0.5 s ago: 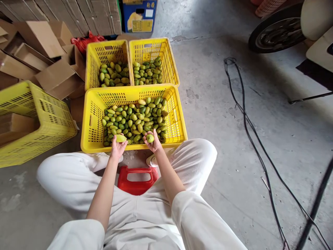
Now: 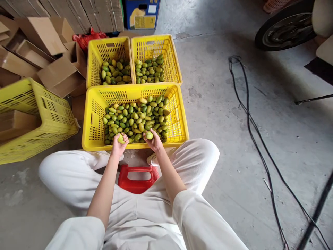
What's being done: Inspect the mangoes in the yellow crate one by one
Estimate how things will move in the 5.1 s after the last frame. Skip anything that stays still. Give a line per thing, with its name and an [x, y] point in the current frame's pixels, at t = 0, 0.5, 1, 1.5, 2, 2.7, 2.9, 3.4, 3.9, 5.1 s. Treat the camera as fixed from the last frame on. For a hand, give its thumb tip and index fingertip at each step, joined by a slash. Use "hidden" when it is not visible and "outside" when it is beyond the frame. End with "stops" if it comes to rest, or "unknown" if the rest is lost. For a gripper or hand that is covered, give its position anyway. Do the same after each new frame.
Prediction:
yellow-green mango: [121, 139] [122, 136] [131, 136] [127, 135] stops
green mango: [149, 135] [155, 138] [149, 135] [144, 135] [140, 135] [138, 136] [137, 135] [141, 136] [139, 133] [142, 134]
left hand: [120, 132]/[121, 135] [119, 132]/[123, 134] [135, 138]/[129, 134] [127, 132]/[127, 130] [128, 133]/[125, 131] [130, 134]/[128, 132] [123, 131]/[127, 132] [129, 133]/[126, 133] stops
right hand: [150, 129]/[151, 131] [159, 126]/[154, 132] [148, 128]/[148, 129] [144, 132]/[146, 130] [141, 132]/[139, 128] [137, 133]/[137, 131] [136, 133]/[137, 129] [136, 133]/[139, 132] [142, 130]/[140, 128] [144, 129]/[141, 128]

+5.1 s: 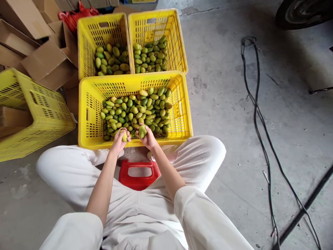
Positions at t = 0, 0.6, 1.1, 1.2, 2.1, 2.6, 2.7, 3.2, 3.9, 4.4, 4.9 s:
yellow-green mango: [124, 136] [124, 133] [126, 133] [126, 134] [123, 135] [124, 133] [124, 134] [119, 134] [120, 136] [121, 134] [117, 134]
left hand: [126, 131]/[126, 130] [131, 134]/[126, 131] [127, 130]/[123, 129] [129, 132]/[124, 130] [130, 133]/[126, 131] [123, 129]/[124, 128] [125, 130]/[123, 129] [116, 127]/[119, 129] [120, 128]/[121, 128] [122, 128]/[122, 129] [115, 128]/[119, 131]
right hand: [144, 126]/[140, 125] [137, 132]/[139, 127] [141, 128]/[141, 124] [142, 128]/[142, 126] [140, 129]/[143, 127] [142, 128]/[141, 123] [142, 127]/[141, 123] [141, 132]/[138, 123] [144, 127]/[145, 124] stops

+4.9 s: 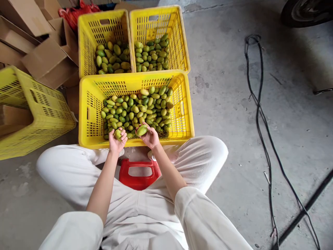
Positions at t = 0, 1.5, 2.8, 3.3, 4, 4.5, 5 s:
green mango: [142, 131] [146, 131] [151, 133] [147, 130] [148, 131] [148, 131] [144, 128]
left hand: [116, 127]/[120, 130] [123, 130]/[121, 131] [119, 129]/[120, 131] [120, 128]/[121, 131] [121, 131]/[121, 131] [120, 130]/[123, 130] [120, 127]/[121, 128]
right hand: [146, 127]/[144, 124] [149, 123]/[145, 124] [150, 127]/[150, 126] [152, 124]/[148, 123] [151, 122]/[149, 124] [148, 124]/[149, 125] [148, 126]/[146, 119]

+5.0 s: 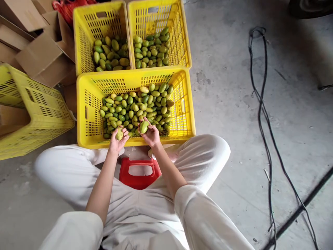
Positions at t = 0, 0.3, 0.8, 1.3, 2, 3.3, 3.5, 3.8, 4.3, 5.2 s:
yellow-green mango: [120, 134] [120, 133] [119, 132] [121, 132] [121, 131] hidden hidden hidden [161, 33] hidden
left hand: [120, 127]/[121, 128] [118, 128]/[120, 128] [124, 131]/[122, 127] [118, 127]/[121, 127] [126, 129]/[123, 129] [125, 131]/[125, 134] [124, 131]/[125, 134] [121, 121]/[123, 124] [155, 25]/[155, 23] [130, 136]/[131, 139]
right hand: [148, 125]/[146, 118] [146, 123]/[144, 120] [149, 122]/[146, 118] [146, 123]/[144, 121] [145, 123]/[146, 122] [139, 74]/[135, 74] [151, 131]/[157, 125] [152, 131]/[152, 125] [154, 130]/[155, 134] [159, 125]/[161, 121]

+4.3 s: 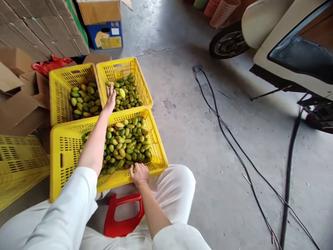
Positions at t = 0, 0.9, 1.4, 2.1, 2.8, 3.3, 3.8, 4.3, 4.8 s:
pale yellow mango: hidden hidden hidden hidden hidden [98, 166] [97, 179] [95, 185] [99, 181]
dark green mango: hidden hidden hidden hidden [142, 148] [130, 155] [132, 168] [131, 170] [127, 170]
left hand: [114, 90]/[116, 86] [110, 177]/[112, 179] [105, 168]/[108, 168] [105, 163]/[106, 160] [105, 164]/[106, 160] [93, 165]/[95, 162] [95, 176]/[98, 171] [97, 181]/[95, 176] [95, 177]/[98, 175]
right hand: [133, 165]/[134, 169] [140, 156]/[141, 151] [139, 156]/[143, 152] [138, 151]/[143, 148] [137, 149]/[142, 146] [130, 147]/[128, 151] [133, 163]/[132, 161] [130, 167]/[130, 162] [130, 170]/[129, 161]

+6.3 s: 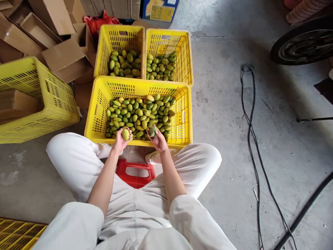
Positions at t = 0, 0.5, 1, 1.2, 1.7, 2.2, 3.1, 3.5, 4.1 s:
dark green mango: [152, 131] [156, 134] [156, 135] [156, 135] [156, 135] [153, 132] [158, 134] [155, 132] [155, 135]

